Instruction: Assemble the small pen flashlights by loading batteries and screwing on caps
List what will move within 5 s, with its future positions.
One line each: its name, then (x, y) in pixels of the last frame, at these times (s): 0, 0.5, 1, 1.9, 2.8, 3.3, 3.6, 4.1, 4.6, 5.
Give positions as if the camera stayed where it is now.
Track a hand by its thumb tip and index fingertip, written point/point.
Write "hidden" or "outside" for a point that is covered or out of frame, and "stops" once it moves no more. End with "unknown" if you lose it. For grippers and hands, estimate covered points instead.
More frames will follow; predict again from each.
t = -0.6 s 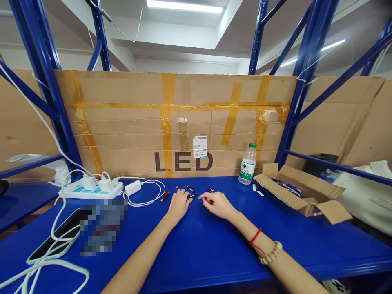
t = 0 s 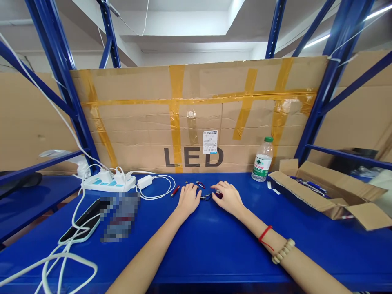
left hand: (200, 190)/(199, 189) (195, 189)/(196, 189) (198, 190)/(201, 186) (202, 184)/(204, 186) stops
right hand: (214, 193)/(211, 189) (198, 195)/(197, 188) (209, 187)/(207, 188) (205, 181)/(204, 180) (205, 183)/(202, 184) (206, 184)/(205, 180) (205, 184)/(204, 183) (201, 189)/(198, 185) (199, 191)/(199, 193) (202, 183)/(199, 179)

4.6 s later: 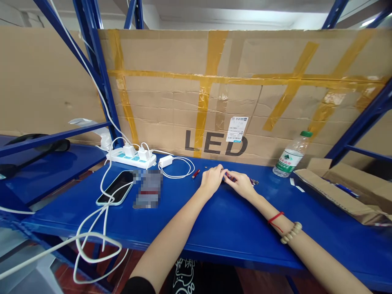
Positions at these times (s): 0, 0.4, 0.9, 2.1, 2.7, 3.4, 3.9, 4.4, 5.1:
purple pen flashlight: (227, 175) (226, 166) (237, 161) hidden hidden hidden hidden hidden hidden
dark red pen flashlight: hidden hidden hidden (231, 176) (229, 178) (235, 176) (233, 179) (235, 174) (250, 172)
left hand: (226, 170)/(224, 173) (227, 169)/(227, 169) (233, 179)/(230, 178) (233, 177)/(231, 174) (227, 176)/(225, 177) (226, 171)/(224, 177) (225, 170)/(223, 176) (229, 171)/(228, 176) (233, 177)/(229, 175)
right hand: (224, 176)/(223, 178) (229, 169)/(224, 165) (241, 164)/(235, 159) (232, 175)/(228, 172) (236, 175)/(234, 173) (229, 176)/(225, 172) (228, 178)/(225, 179) (233, 172)/(227, 171) (249, 169)/(245, 172)

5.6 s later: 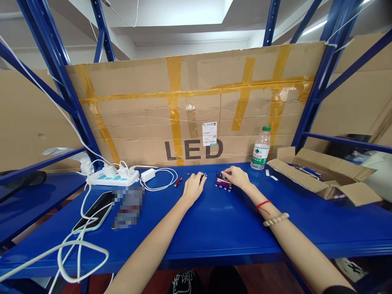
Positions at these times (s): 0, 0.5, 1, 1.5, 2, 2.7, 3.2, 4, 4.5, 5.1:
red pen flashlight: (178, 181) (178, 181) (178, 181) (178, 181) (178, 181) hidden hidden hidden hidden (199, 177)
left hand: (205, 177)/(204, 177) (208, 178)/(208, 175) (207, 178)/(209, 179) (207, 177)/(205, 178) (207, 175)/(207, 174) (189, 178)/(187, 173) (187, 180)/(191, 175) (202, 182)/(205, 181) (202, 181)/(201, 181) (203, 178)/(201, 175)
right hand: (222, 172)/(222, 176) (207, 172)/(207, 173) (207, 172)/(207, 175) (220, 174)/(219, 175) (210, 182)/(206, 172) (224, 184)/(224, 182) (225, 193)/(223, 188) (227, 188)/(221, 184) (224, 177)/(221, 174) (224, 180)/(222, 177)

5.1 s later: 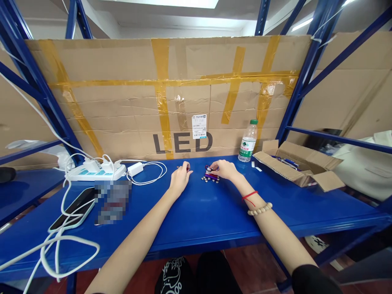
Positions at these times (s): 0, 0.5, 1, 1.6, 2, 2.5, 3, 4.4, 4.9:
red pen flashlight: (187, 170) (191, 167) (197, 168) (198, 167) (199, 167) (199, 166) (205, 170) hidden hidden
red pen flashlight: hidden hidden hidden hidden hidden hidden hidden (191, 170) (175, 162)
left hand: (191, 170)/(190, 168) (195, 169)/(194, 167) (193, 166)/(192, 163) (191, 166)/(190, 163) (190, 166)/(190, 166) (198, 170)/(198, 174) (193, 168)/(193, 166) (193, 170)/(195, 168) (177, 163)/(179, 165)
right hand: (212, 172)/(210, 169) (205, 173)/(204, 168) (201, 175)/(199, 174) (215, 185)/(214, 185) (212, 177)/(211, 177) (203, 161)/(201, 162) (207, 172)/(207, 170) (194, 173)/(195, 169) (199, 169)/(197, 169)

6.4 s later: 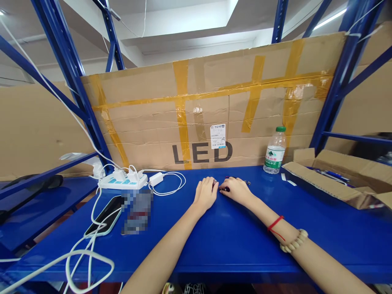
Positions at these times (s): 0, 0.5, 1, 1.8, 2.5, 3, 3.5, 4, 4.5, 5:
right hand: (221, 190)/(221, 191) (219, 188)/(220, 190) (216, 181)/(215, 183) (225, 183)/(228, 184) (222, 192)/(223, 192) (219, 187)/(220, 189) (216, 181)/(214, 182) (219, 181)/(219, 182) (225, 193)/(227, 195) (221, 193)/(224, 193)

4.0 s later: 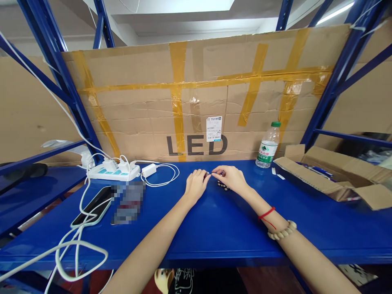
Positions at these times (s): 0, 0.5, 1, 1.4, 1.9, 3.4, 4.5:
right hand: (213, 174)/(213, 174) (218, 185)/(220, 187) (214, 185)/(216, 185) (211, 173)/(210, 173) (211, 172)/(211, 177) (224, 170)/(228, 172) (212, 174)/(211, 174)

